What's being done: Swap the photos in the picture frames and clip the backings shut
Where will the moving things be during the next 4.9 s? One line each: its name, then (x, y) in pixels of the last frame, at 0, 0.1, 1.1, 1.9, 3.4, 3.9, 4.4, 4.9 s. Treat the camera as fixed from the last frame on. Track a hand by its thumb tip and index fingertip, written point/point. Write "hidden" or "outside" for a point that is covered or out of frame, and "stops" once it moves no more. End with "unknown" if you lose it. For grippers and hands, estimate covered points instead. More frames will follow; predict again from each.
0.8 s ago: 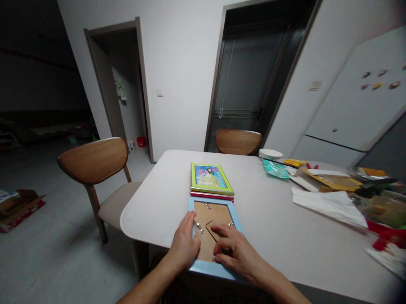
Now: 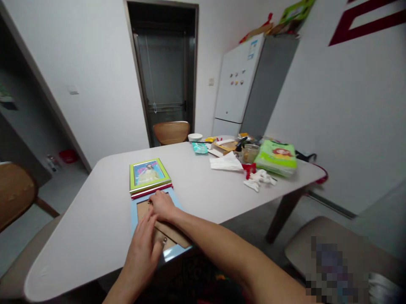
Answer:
light blue picture frame: (155, 224) (157, 229) (157, 229) (158, 228) (163, 228) (168, 223) (170, 223) (173, 224)
brown backing board with stand: (154, 224) (154, 229) (159, 228) (147, 231) (59, 267) stops
pink couple photo with cream insert: hidden hidden hidden hidden (163, 226) (162, 223) (120, 234) (127, 241)
left hand: (158, 238)/(161, 216) (194, 248)/(200, 226) (244, 302)/(248, 291) (143, 264)/(138, 240) (160, 272)/(154, 238) (170, 258)/(158, 225) (129, 248)/(116, 222) (116, 271)/(111, 246)
right hand: (151, 205)/(151, 202) (150, 205)/(152, 200) (151, 205)/(152, 201) (161, 240)/(156, 226) (174, 214)/(172, 211) (177, 201)/(178, 191) (180, 202)/(182, 192) (184, 207)/(185, 200)

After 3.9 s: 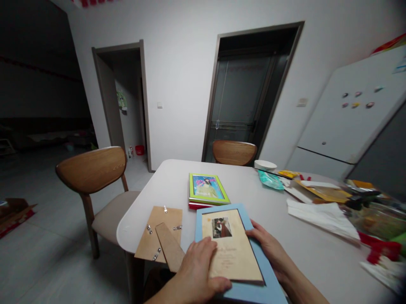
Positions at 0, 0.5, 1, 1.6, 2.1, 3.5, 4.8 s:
light blue picture frame: (230, 247) (229, 249) (230, 252) (223, 249) stops
brown backing board with stand: (161, 234) (161, 234) (161, 234) (161, 234) (161, 234) (176, 235) (221, 248)
pink couple photo with cream insert: (228, 245) (197, 233) (191, 241) (193, 223) (235, 249) (224, 243) hidden
left hand: (229, 289)/(218, 243) (193, 249)/(186, 219) (174, 261)/(171, 236) (187, 241)/(193, 222) (206, 256)/(200, 231) (164, 262)/(167, 242) (220, 302)/(216, 271)
right hand: (244, 230)/(241, 218) (246, 232)/(246, 222) (246, 239)/(246, 232) (207, 223)/(207, 209) (245, 231)/(243, 220) (192, 260)/(182, 240) (238, 243)/(233, 242)

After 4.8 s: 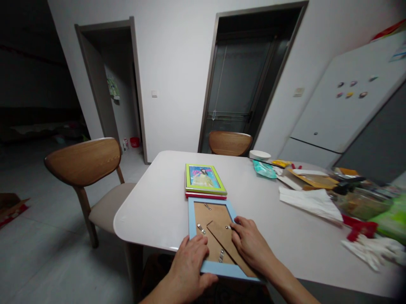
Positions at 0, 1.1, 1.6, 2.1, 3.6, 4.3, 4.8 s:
light blue picture frame: (218, 235) (212, 234) (211, 234) (211, 235) (261, 216) (254, 212) (264, 218)
brown backing board with stand: (217, 234) (211, 232) (209, 232) (211, 233) hidden hidden hidden
left hand: (215, 282)/(211, 255) (209, 285)/(206, 260) (207, 285)/(205, 260) (205, 283)/(204, 253) (261, 234)/(246, 206) (215, 204)/(213, 188) (195, 200)/(199, 192)
right hand: (233, 228)/(228, 227) (203, 228)/(199, 228) (200, 226)/(199, 230) (205, 203)/(206, 206) (288, 217)/(285, 210) (251, 192)/(250, 189) (225, 181)/(219, 186)

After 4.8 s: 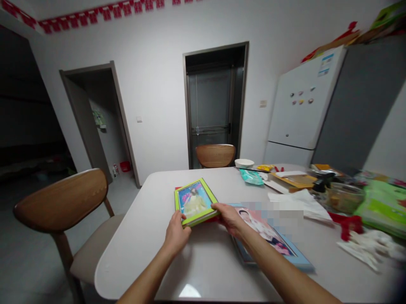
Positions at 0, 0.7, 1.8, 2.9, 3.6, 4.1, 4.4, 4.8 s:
lime green picture frame: (195, 202) (210, 274) (204, 270) hidden (201, 270) (202, 270) (203, 279) (207, 273)
brown backing board with stand: hidden (194, 284) (186, 276) (188, 275) (176, 280) (181, 278) (173, 275) (145, 266)
blue photo of woman with cream insert: (195, 201) hidden hidden hidden hidden hidden hidden (205, 268)
left hand: (186, 229)/(189, 219) (187, 267)/(179, 234) (178, 278)/(171, 247) unknown
right hand: (212, 201)/(208, 207) outside/(182, 290) (210, 253)/(206, 247) (192, 236)/(190, 232) outside/(200, 289) (205, 278)/(198, 260) (202, 270)/(195, 251) (212, 253)/(209, 239)

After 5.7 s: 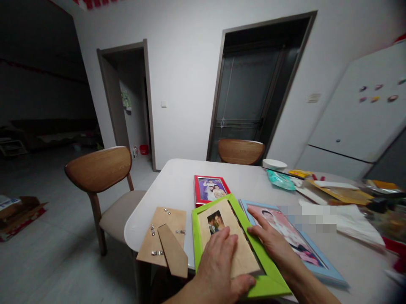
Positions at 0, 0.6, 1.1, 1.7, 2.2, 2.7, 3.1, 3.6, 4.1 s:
brown backing board with stand: (164, 237) (164, 237) (164, 237) (164, 237) (164, 237) (164, 237) (164, 237) (168, 238) (175, 235)
blue photo of woman with cream insert: (227, 239) (187, 237) (194, 244) (194, 223) (223, 241) (226, 246) (225, 249) stops
left hand: (250, 286)/(238, 240) (172, 253)/(172, 228) (180, 270)/(183, 241) (185, 245)/(191, 226) (198, 242)/(190, 222) outside/(216, 260) outside/(221, 264) (152, 267)/(156, 238) (174, 269)/(173, 244)
right hand: (247, 226)/(245, 209) (248, 242)/(243, 227) (235, 240)/(231, 227) (208, 222)/(197, 220) (235, 225)/(227, 215) (236, 228)/(229, 218) (232, 234)/(233, 219) (179, 254)/(178, 236) (197, 264)/(186, 242)

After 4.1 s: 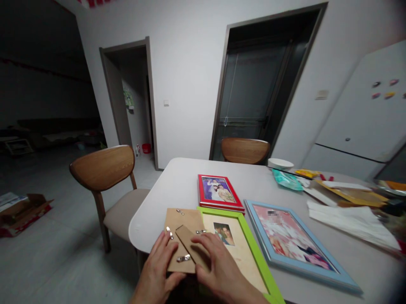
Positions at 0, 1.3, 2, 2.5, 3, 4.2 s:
brown backing board with stand: (185, 241) (237, 255) (233, 255) stops
left hand: (179, 270)/(178, 245) outside/(218, 257) outside/(218, 263) outside/(218, 274) outside/(216, 278) outside/(215, 282)
right hand: (203, 266)/(192, 244) (243, 250)/(242, 244) (244, 257)/(244, 248) (220, 249)/(211, 243) (230, 253)/(219, 248) (217, 216)/(220, 221)

